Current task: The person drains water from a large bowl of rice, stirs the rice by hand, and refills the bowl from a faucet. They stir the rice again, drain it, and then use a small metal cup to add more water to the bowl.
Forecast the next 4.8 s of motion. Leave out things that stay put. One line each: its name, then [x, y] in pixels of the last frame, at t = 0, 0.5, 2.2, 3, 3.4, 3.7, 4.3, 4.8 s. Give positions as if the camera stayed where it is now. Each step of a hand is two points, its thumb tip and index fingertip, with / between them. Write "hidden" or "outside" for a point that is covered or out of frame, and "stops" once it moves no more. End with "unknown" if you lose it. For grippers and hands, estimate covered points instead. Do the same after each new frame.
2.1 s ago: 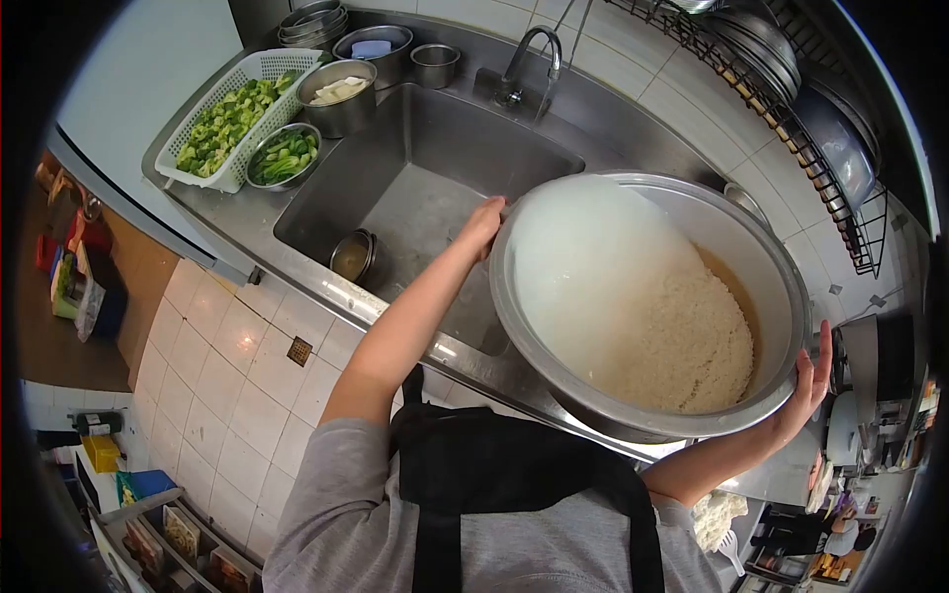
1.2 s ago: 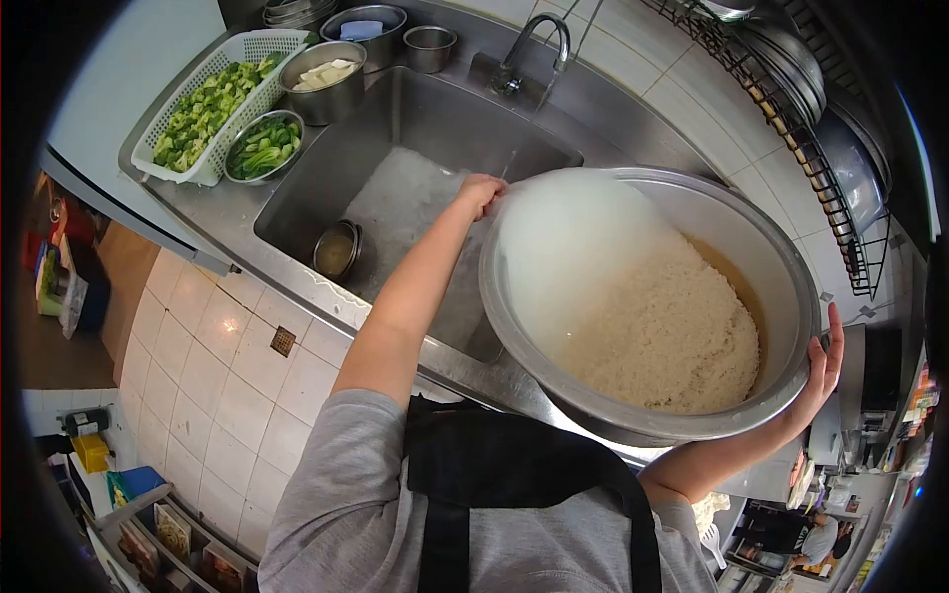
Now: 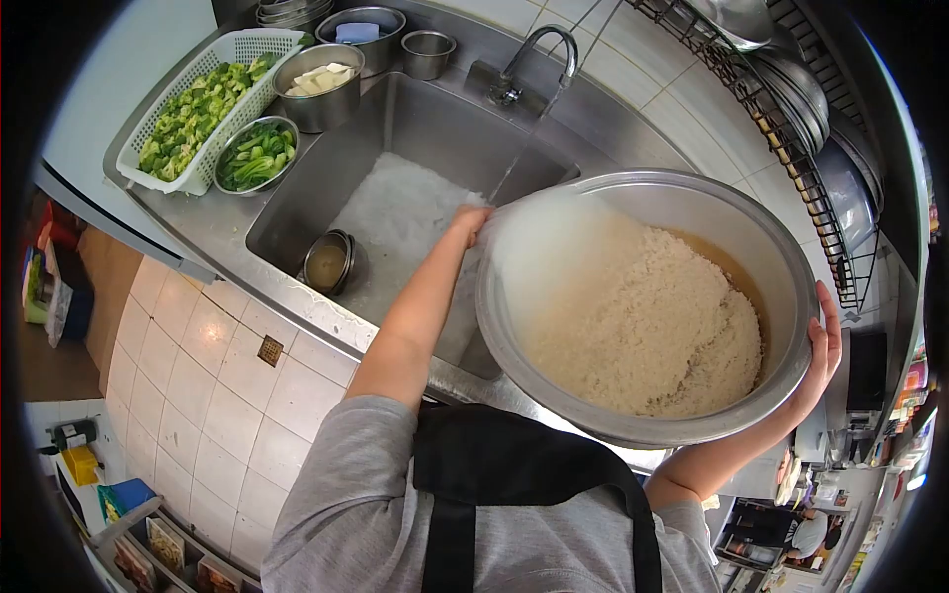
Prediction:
large metal rice bowl: [647, 307] [646, 304] [647, 299] [640, 292] stops
left hand: [493, 208]/[493, 215] [491, 206]/[495, 215] [504, 199]/[512, 207] [523, 190]/[523, 197] [517, 188]/[524, 196] [513, 188]/[524, 198] [508, 191]/[520, 202] [506, 193]/[518, 202]

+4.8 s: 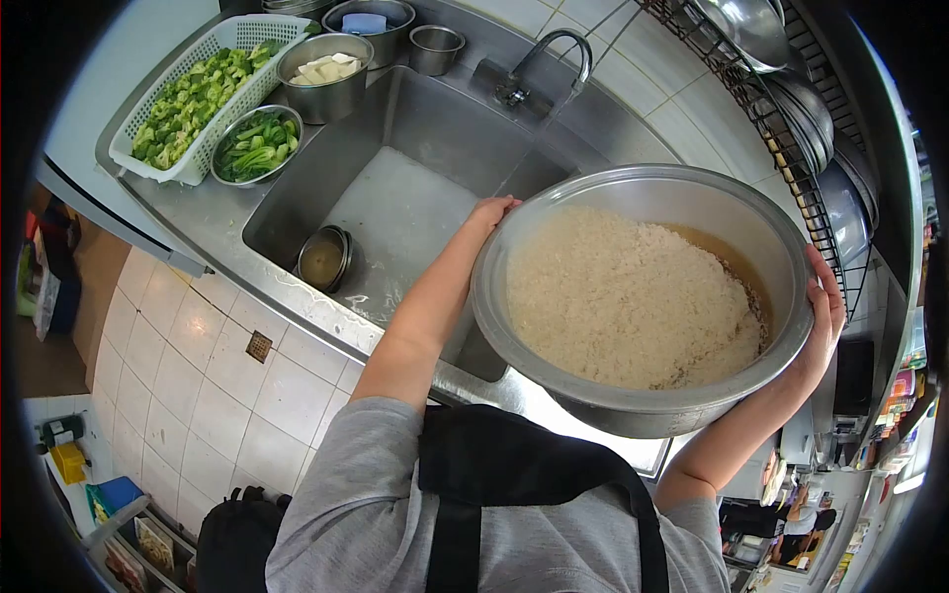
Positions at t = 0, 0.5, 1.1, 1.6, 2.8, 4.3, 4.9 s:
large metal rice bowl: [642, 296] [642, 296] [642, 296] [641, 295] [638, 324] [622, 278] [622, 274]
small metal cup: hidden hidden hidden hidden hidden [705, 334] [745, 421]
left hand: [510, 194]/[522, 203] [509, 195]/[521, 204] [509, 196]/[521, 205] [503, 194]/[518, 208] [565, 178]/[574, 192] [622, 254]/[629, 222] [564, 81]/[559, 49]
right hand: [815, 279]/[812, 249] [814, 277]/[812, 247] [815, 271]/[811, 241] [814, 267]/[810, 237] [766, 390]/[772, 372] [684, 355]/[696, 346] [738, 451]/[737, 451]

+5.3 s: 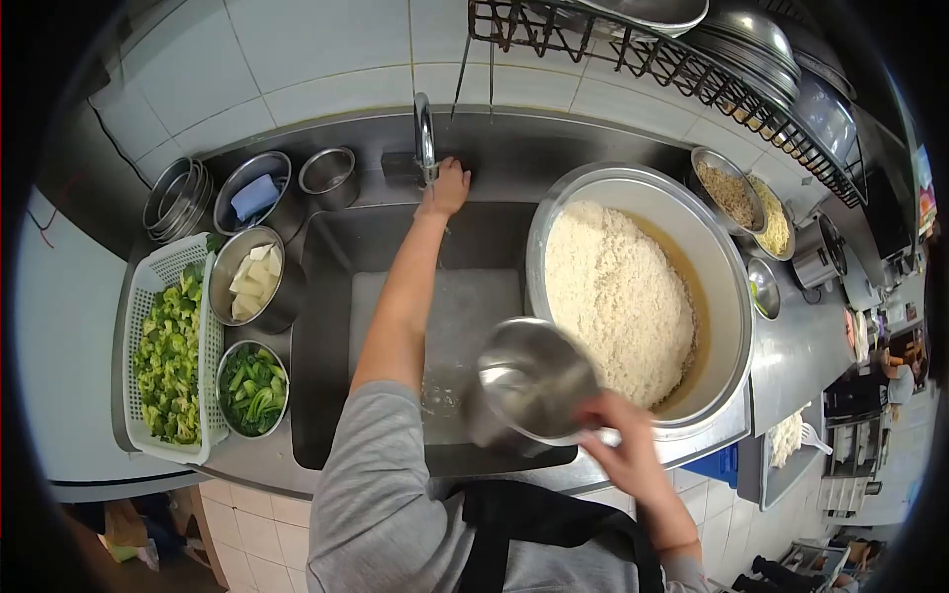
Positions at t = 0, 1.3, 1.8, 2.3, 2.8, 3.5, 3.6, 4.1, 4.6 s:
small metal cup: [528, 385] [453, 268] [478, 263] [443, 268] [444, 270] [456, 250] stops
left hand: [469, 166]/[457, 158] [437, 221]/[411, 194] [455, 265]/[458, 266] [434, 270]/[405, 265] [426, 275]/[425, 285] [433, 259]/[435, 264] stops
right hand: [577, 435]/[585, 414] [454, 293]/[464, 283] [471, 369]/[473, 320] [555, 314]/[545, 266] [554, 286]/[553, 292] [546, 297]/[546, 293] [579, 380]/[581, 369] [589, 197]/[587, 201] [658, 376]/[652, 366]

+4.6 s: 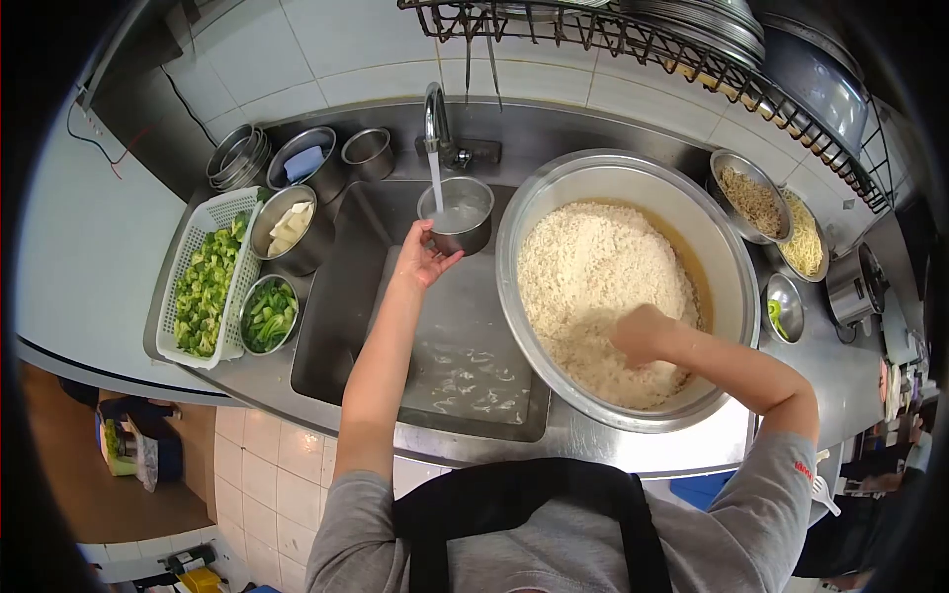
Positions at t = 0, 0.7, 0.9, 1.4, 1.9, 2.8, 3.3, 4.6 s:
small metal cup: [455, 215] [452, 215] [452, 214] [442, 198] [430, 205] [429, 217] [431, 213] [585, 204]
left hand: [431, 218]/[439, 228] [427, 220]/[436, 228] [426, 221]/[435, 228] [418, 203]/[428, 214] [405, 213]/[413, 222] [403, 226]/[412, 230] [410, 220]/[417, 226] [568, 254]/[552, 170]
right hand: [631, 364]/[629, 355] [642, 227]/[651, 227] [596, 195]/[601, 198] [625, 364]/[611, 348] [564, 223]/[578, 204] [594, 228]/[603, 211] [599, 389]/[569, 377] [643, 289]/[647, 262]

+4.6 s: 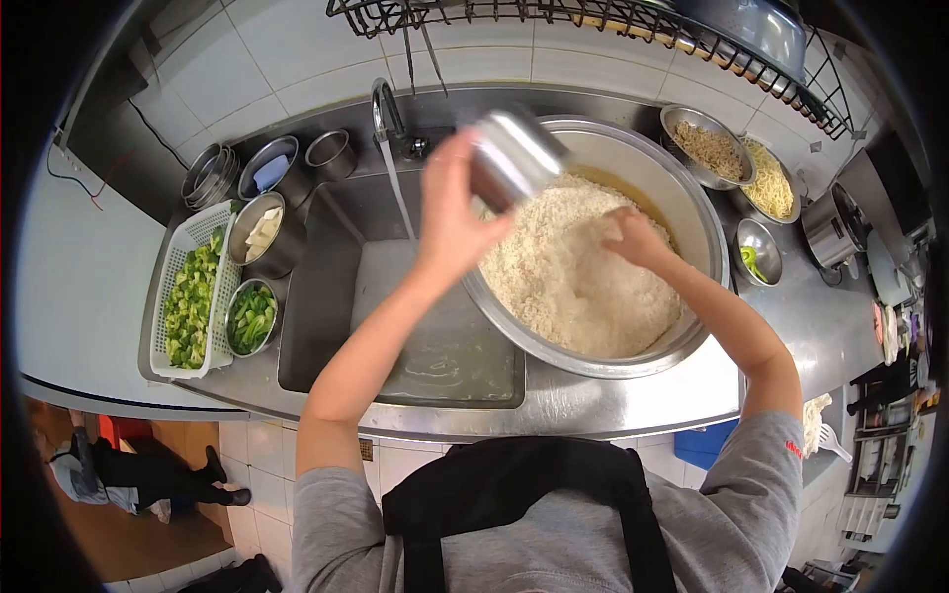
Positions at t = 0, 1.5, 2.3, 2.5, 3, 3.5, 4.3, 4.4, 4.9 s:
small metal cup: [512, 157] [414, 218] [401, 222] [403, 219] [409, 215] [415, 214] [414, 211] [411, 211] [400, 213]
left hand: [506, 207]/[474, 130] [395, 226]/[401, 233] [383, 230]/[387, 237] [386, 227]/[391, 234] [390, 224]/[394, 231] [396, 223]/[401, 229] [395, 219]/[401, 227] [392, 218]/[395, 225] [381, 219]/[388, 226]
right hand: [602, 244]/[604, 218] [562, 314]/[520, 309] [538, 166]/[540, 172] [489, 285]/[491, 282] [640, 253]/[648, 238] [544, 274]/[510, 242] [606, 268]/[607, 250] [626, 198]/[630, 189] [590, 195]/[600, 196]

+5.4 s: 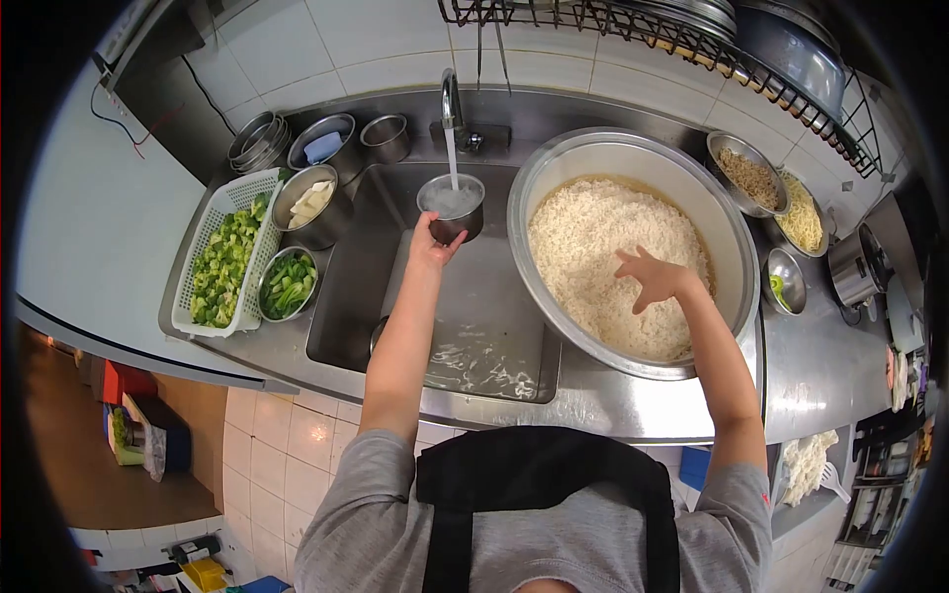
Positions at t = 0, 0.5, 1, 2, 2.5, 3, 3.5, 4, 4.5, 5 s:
small metal cup: [451, 208] [449, 199] [450, 195] [622, 182] [399, 249] [371, 285] [458, 222] [456, 189] [450, 193] [453, 202]
left hand: [436, 211]/[439, 216] [431, 203]/[435, 207] [433, 200]/[437, 204] [583, 230]/[612, 172] [394, 267]/[373, 276] [361, 310]/[350, 306] [446, 224]/[443, 230] [442, 190]/[447, 193] [437, 200]/[441, 204] [446, 211]/[450, 211]
right hand: [638, 297]/[618, 271] [614, 261]/[612, 238] [637, 254]/[638, 235] [685, 218]/[693, 207] [482, 178]/[481, 164] [439, 153]/[444, 155] [499, 285]/[496, 276] [726, 284]/[743, 260] [731, 237]/[745, 232] [730, 235]/[746, 229]

